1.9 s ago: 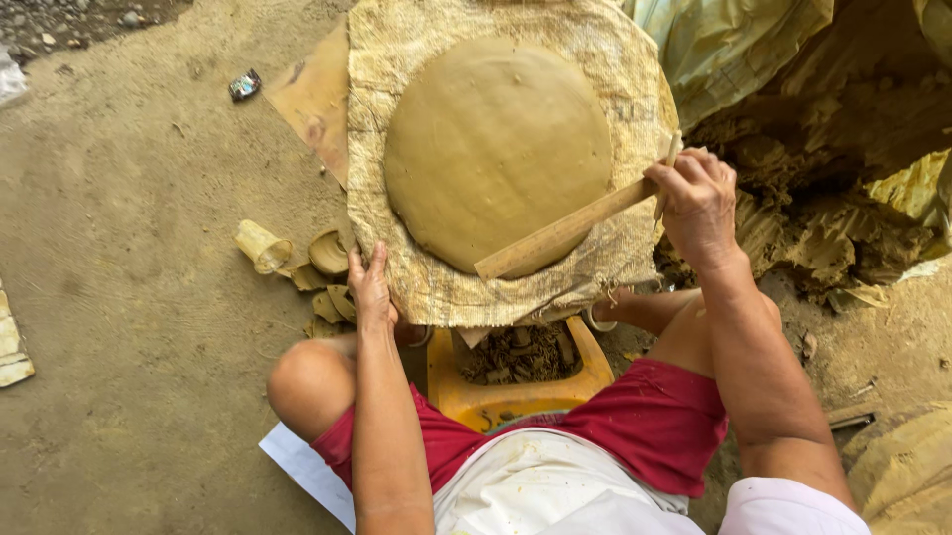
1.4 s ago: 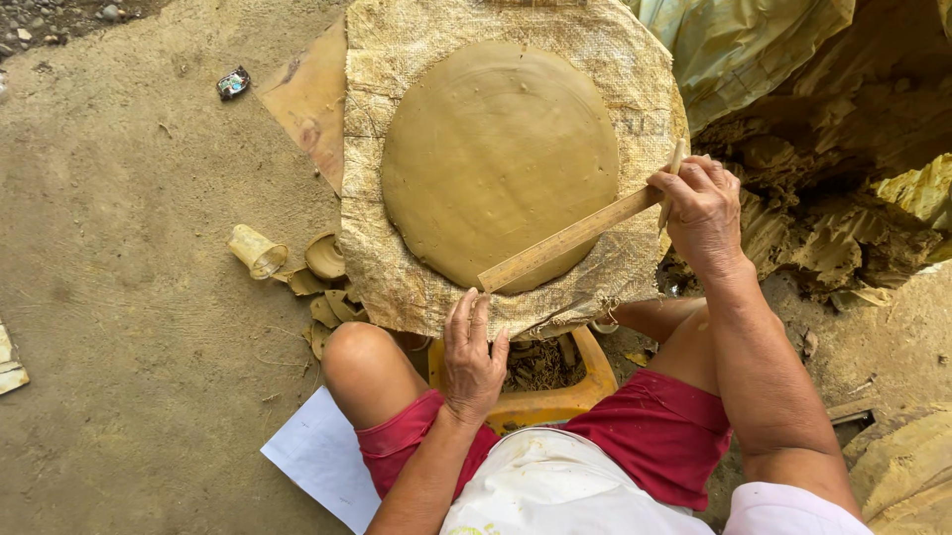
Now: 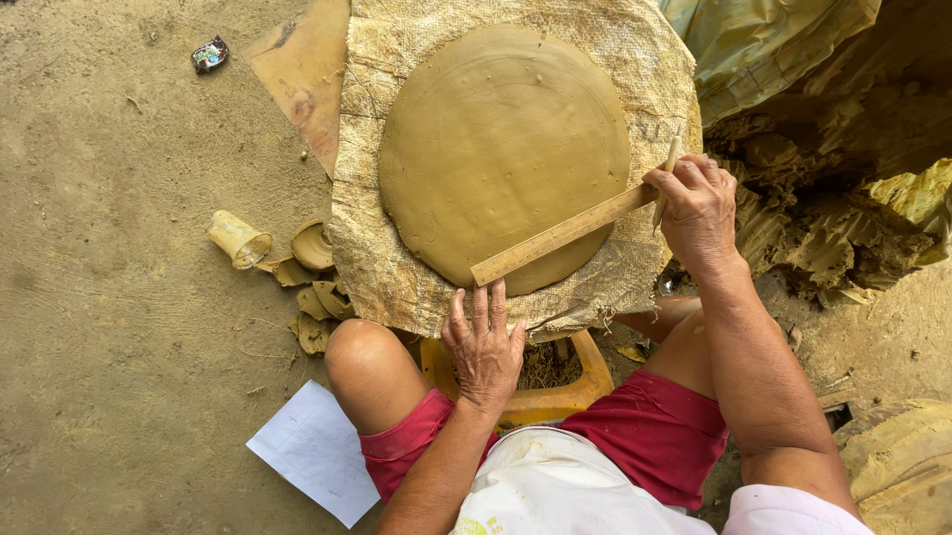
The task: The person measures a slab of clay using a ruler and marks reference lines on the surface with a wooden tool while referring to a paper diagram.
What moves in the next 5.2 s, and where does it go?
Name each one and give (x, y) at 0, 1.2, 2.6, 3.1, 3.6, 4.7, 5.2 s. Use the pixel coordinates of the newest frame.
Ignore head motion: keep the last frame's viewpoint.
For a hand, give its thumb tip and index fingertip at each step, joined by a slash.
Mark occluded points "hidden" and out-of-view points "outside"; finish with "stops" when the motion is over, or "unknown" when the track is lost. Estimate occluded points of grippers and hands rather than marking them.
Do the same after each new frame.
left hand: (525, 326)/(498, 281) (567, 320)/(541, 269) (568, 315)/(542, 263) (568, 305)/(537, 251) (570, 305)/(542, 250) (569, 310)/(540, 255) (570, 313)/(541, 257)
right hand: (661, 189)/(647, 178) (655, 187)/(646, 179) (659, 191)/(648, 180) (653, 201)/(643, 182) stops

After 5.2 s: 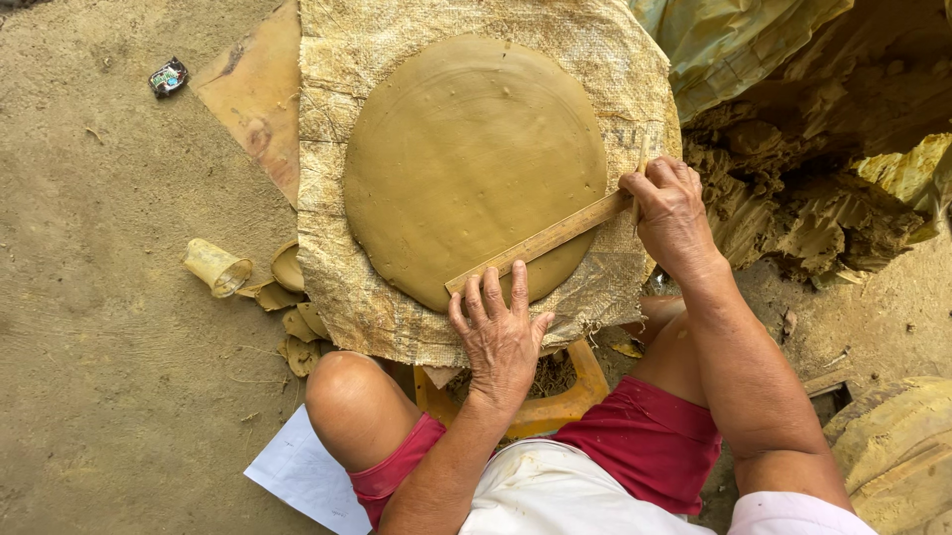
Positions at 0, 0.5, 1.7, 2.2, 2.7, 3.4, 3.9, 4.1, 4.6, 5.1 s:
wooden ruler: (538, 244) (540, 243) (550, 243) (543, 245) (542, 247) (549, 243) (554, 240) (544, 246) (533, 251) (707, 103)
wooden needle tool: (641, 171) (642, 174) (593, 238) (585, 238) (582, 239) (576, 240) (622, 217) (641, 170) (632, 187) (733, 178)
round clay slab on sack-covered turntable board: (474, 174) (474, 174) (474, 174) (474, 174) (474, 174) (474, 174) (474, 174) (474, 174) (458, 179) (455, 169)
right hand: (635, 197)/(620, 185) (636, 196)/(622, 187) (570, 239)/(578, 242) (559, 242)/(570, 237) (557, 243)/(569, 235) (552, 245)/(563, 234) (599, 203)/(592, 202) (637, 214)/(625, 192) (636, 218)/(621, 202) (684, 187)/(712, 167)

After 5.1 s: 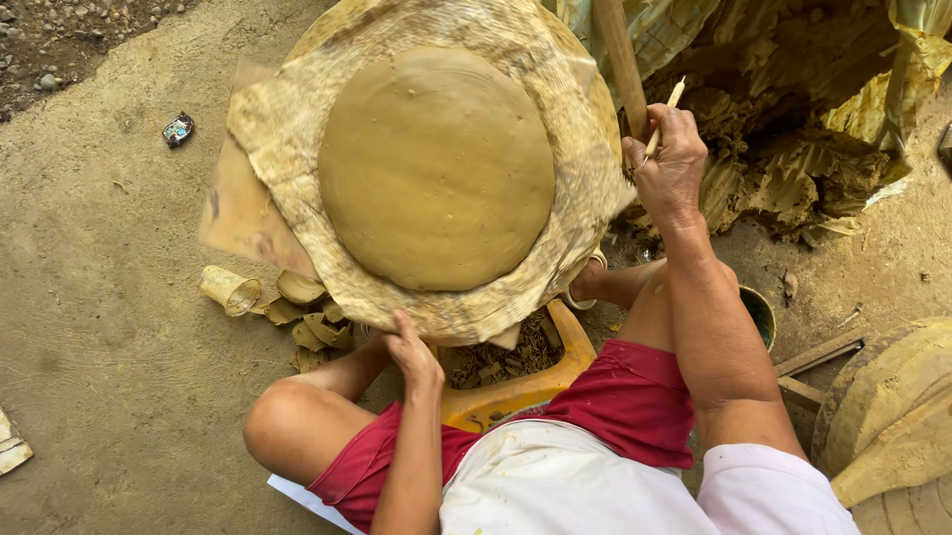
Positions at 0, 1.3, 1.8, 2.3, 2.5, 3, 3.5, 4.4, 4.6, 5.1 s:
wooden ruler: (622, 59) (481, 256) (482, 256) (494, 254) (495, 255) (494, 252) (494, 252) (501, 261) (497, 261) (494, 256)
wooden needle tool: (662, 122) (572, 277) (576, 273) (589, 270) (590, 270) (590, 265) (590, 264) (601, 254) (556, 212) (534, 233)
round clay slab on sack-covered turntable board: (436, 168) (455, 158) stops
left hand: (397, 312)/(404, 319) (416, 309)/(349, 308) (464, 279)/(413, 246) (478, 273)/(444, 238) (480, 273)/(447, 238) stops
right hand: (622, 140)/(640, 115) (555, 304)/(556, 274) (562, 302)/(561, 272) (573, 298)/(574, 271) (573, 295)/(576, 270) (574, 296)/(574, 267) (572, 295)/(576, 267) (579, 298)/(583, 254) (551, 243)/(544, 204) (523, 277)/(521, 250)

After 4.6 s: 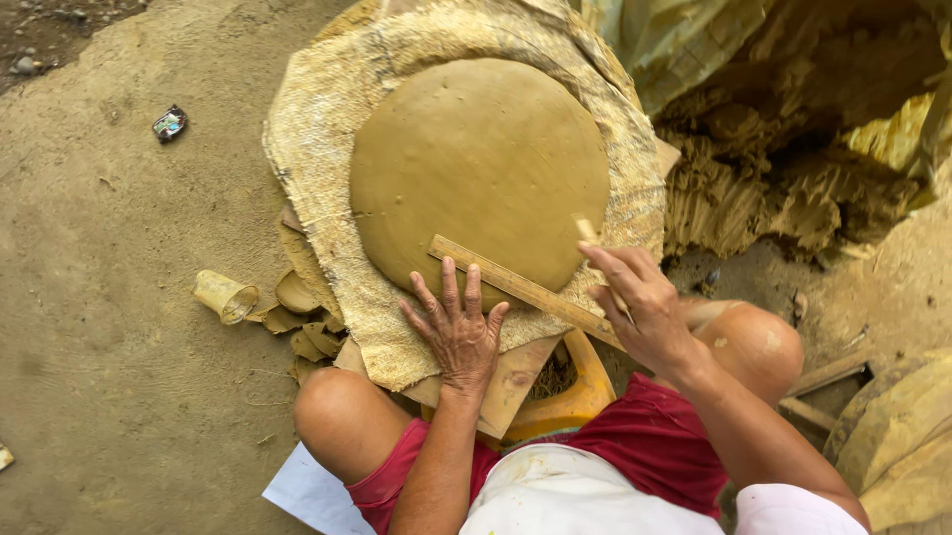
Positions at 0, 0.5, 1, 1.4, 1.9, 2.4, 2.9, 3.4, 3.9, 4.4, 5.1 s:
wooden needle tool: (598, 256) (570, 272) (586, 296) (587, 295) (585, 295) (585, 296) (586, 295) (611, 251) (476, 213) (443, 212) (443, 219)
right hand: (590, 288)/(586, 247) (556, 317)/(558, 292) (577, 327)/(578, 314) (578, 326)/(577, 310) (577, 326)/(578, 310) (578, 327)/(577, 313) (573, 328)/(575, 311) (594, 276)/(592, 252) (448, 217)/(467, 214) (425, 221)/(442, 212) (424, 229)/(443, 220)

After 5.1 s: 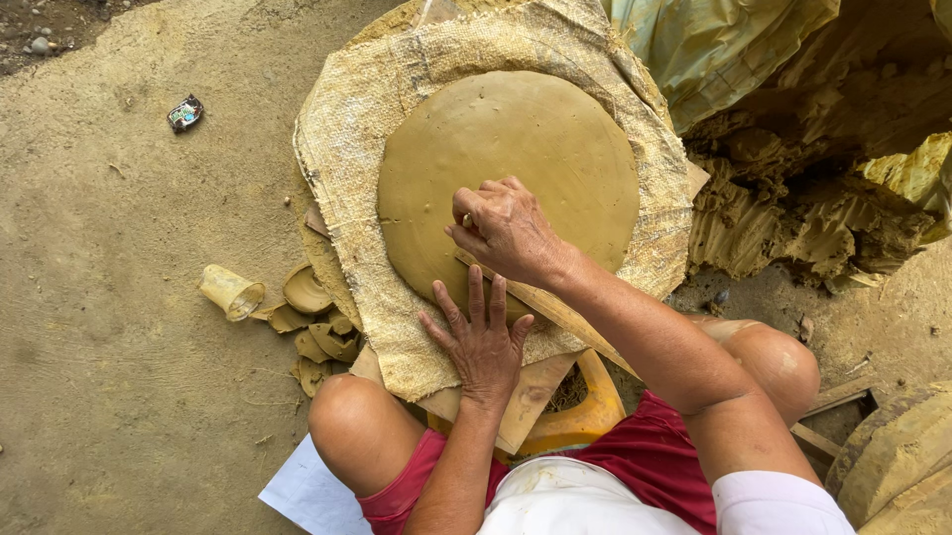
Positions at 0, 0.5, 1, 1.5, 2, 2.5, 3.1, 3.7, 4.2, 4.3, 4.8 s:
wooden ruler: (547, 305) (555, 310) (539, 297) (609, 236) (700, 106) (731, 72) (683, 83) (589, 182) (540, 206) (541, 201) (546, 197)
wooden needle tool: (469, 221) (510, 233) (630, 310) (697, 275) (806, 177) (845, 156) (819, 150) (729, 177) (671, 181) (674, 179) (682, 175)
round clay slab on sack-covered turntable board: (509, 190) (509, 190) (509, 190) (509, 190) (502, 212) (471, 204) (485, 200) (529, 185) stops
left hand: (532, 316)/(499, 274) (534, 318)/(502, 276) (522, 321)/(489, 277) (468, 317)/(419, 278) (372, 281)/(309, 261) (292, 246)/(215, 199) (295, 235)/(255, 208) (454, 259)/(441, 272) (465, 206)/(452, 207) (471, 213)/(459, 212) (486, 256)/(475, 245)
right hand: (449, 230)/(469, 223) (481, 239)/(493, 235) (605, 350)/(608, 322) (648, 329)/(664, 305) (715, 225)/(749, 204) (749, 203)/(792, 173) (734, 201)/(770, 170) (684, 222)/(698, 202) (648, 229)/(652, 208) (645, 228)/(651, 205) (649, 220)/(657, 199)

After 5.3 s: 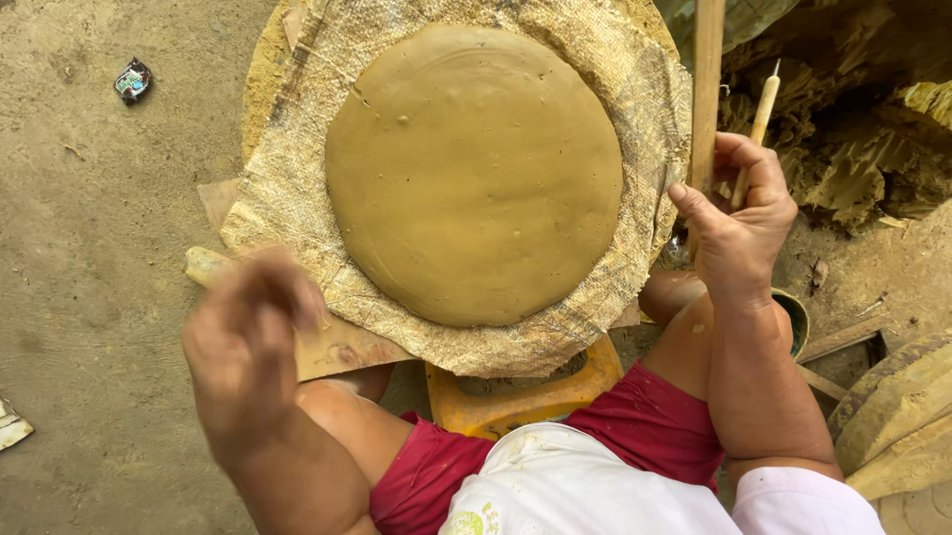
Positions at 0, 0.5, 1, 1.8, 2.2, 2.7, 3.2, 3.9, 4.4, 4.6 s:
wooden ruler: (707, 97) (671, 169) (540, 297) (530, 251) (549, 200) (547, 210) (543, 207) stops
wooden needle tool: (759, 126) (721, 265) (591, 373) (582, 333) (680, 222) (667, 160) (665, 158) (658, 151) (651, 151) (650, 152)
left hand: (307, 258)/(298, 227) (345, 212)/(331, 186) (528, 257)/(503, 185) (504, 245)/(486, 179) (349, 210)/(298, 171) (524, 317)/(501, 240) (586, 372)/(604, 340) (594, 402)/(604, 375) (568, 313)/(542, 245) (555, 300)/(526, 226)
right hand: (668, 184)/(709, 149) (632, 300)/(662, 267) (558, 401)/(560, 377) (549, 358)/(550, 341) (644, 289)/(647, 255) (653, 215)/(646, 193) (652, 211)/(643, 192) (654, 209)/(641, 188) stops

